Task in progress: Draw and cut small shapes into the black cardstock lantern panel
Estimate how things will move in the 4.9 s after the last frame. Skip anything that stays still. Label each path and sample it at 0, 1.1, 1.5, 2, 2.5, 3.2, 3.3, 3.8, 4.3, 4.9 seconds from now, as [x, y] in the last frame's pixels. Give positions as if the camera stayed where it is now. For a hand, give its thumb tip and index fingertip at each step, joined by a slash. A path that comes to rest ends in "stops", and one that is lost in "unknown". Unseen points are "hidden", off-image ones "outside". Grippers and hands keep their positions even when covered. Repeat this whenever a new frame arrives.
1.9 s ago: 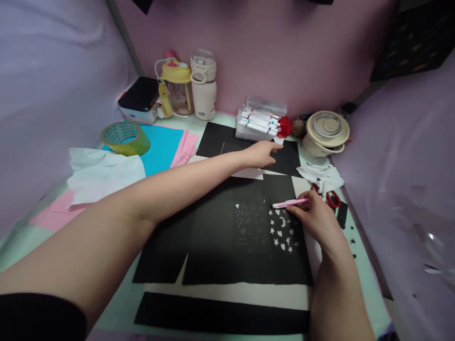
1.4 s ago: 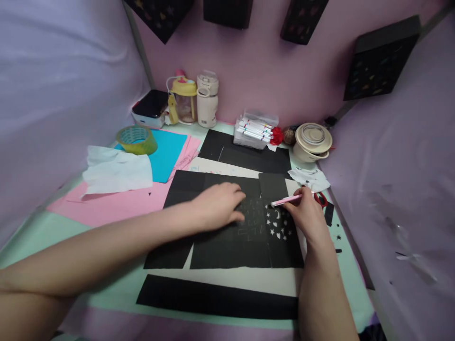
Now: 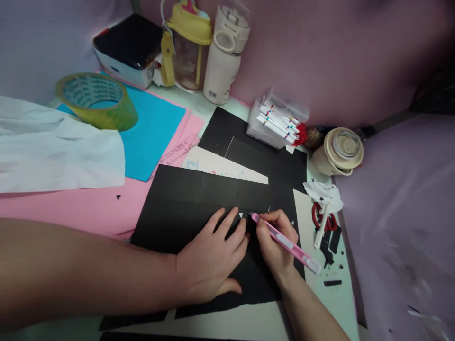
pink pen-style craft knife: [284, 242] [277, 249] [278, 248] [281, 250] [282, 248] [280, 247] [280, 248] [280, 252] [281, 248] [278, 249]

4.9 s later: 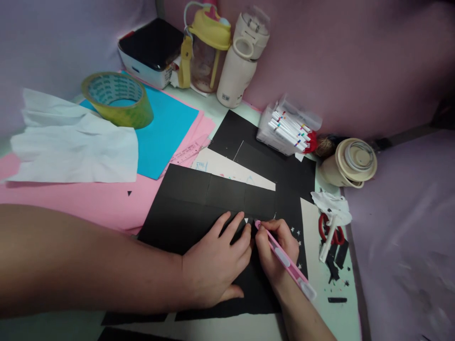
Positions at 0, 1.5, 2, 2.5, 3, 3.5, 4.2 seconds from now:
pink pen-style craft knife: [284, 259] [301, 245] [296, 251] [294, 251] [294, 251] [296, 251] [300, 252]
right hand: [261, 227]/[261, 232] [273, 229]/[274, 227] [272, 231]/[268, 234] [270, 231]/[266, 233] [269, 230]/[265, 232] [271, 230]/[268, 235] [273, 230]/[271, 238]

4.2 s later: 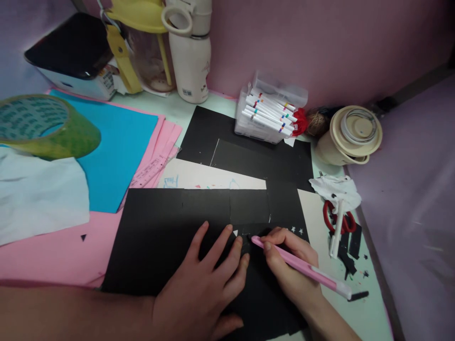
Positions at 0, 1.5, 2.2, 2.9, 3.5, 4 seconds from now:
right hand: [266, 242]/[265, 252] [261, 244]/[257, 247] [265, 243]/[263, 252] [268, 240]/[269, 254] [262, 245]/[257, 249] [261, 242]/[258, 249]

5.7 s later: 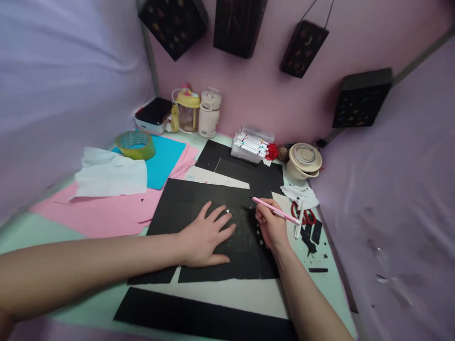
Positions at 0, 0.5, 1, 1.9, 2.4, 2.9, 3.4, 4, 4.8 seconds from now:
pink pen-style craft knife: [276, 210] [266, 217] [262, 220] [263, 221] [263, 223] stops
left hand: [231, 261]/[236, 228] [223, 271]/[237, 240] [226, 265]/[237, 238] unknown
right hand: [259, 203]/[261, 204] [251, 215]/[250, 215] [248, 217]/[247, 218] [247, 218]/[245, 218] [247, 220]/[244, 219] [247, 221]/[245, 221] [247, 221]/[246, 223] [249, 223]/[248, 224] [247, 221]/[246, 220]

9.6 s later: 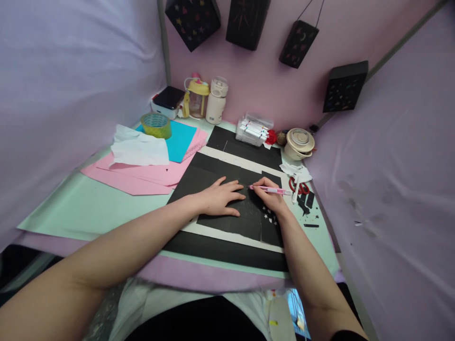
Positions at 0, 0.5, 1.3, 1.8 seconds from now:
left hand: [240, 216]/[246, 199] [240, 216]/[246, 199] [205, 177]/[195, 157] [199, 170]/[191, 161]

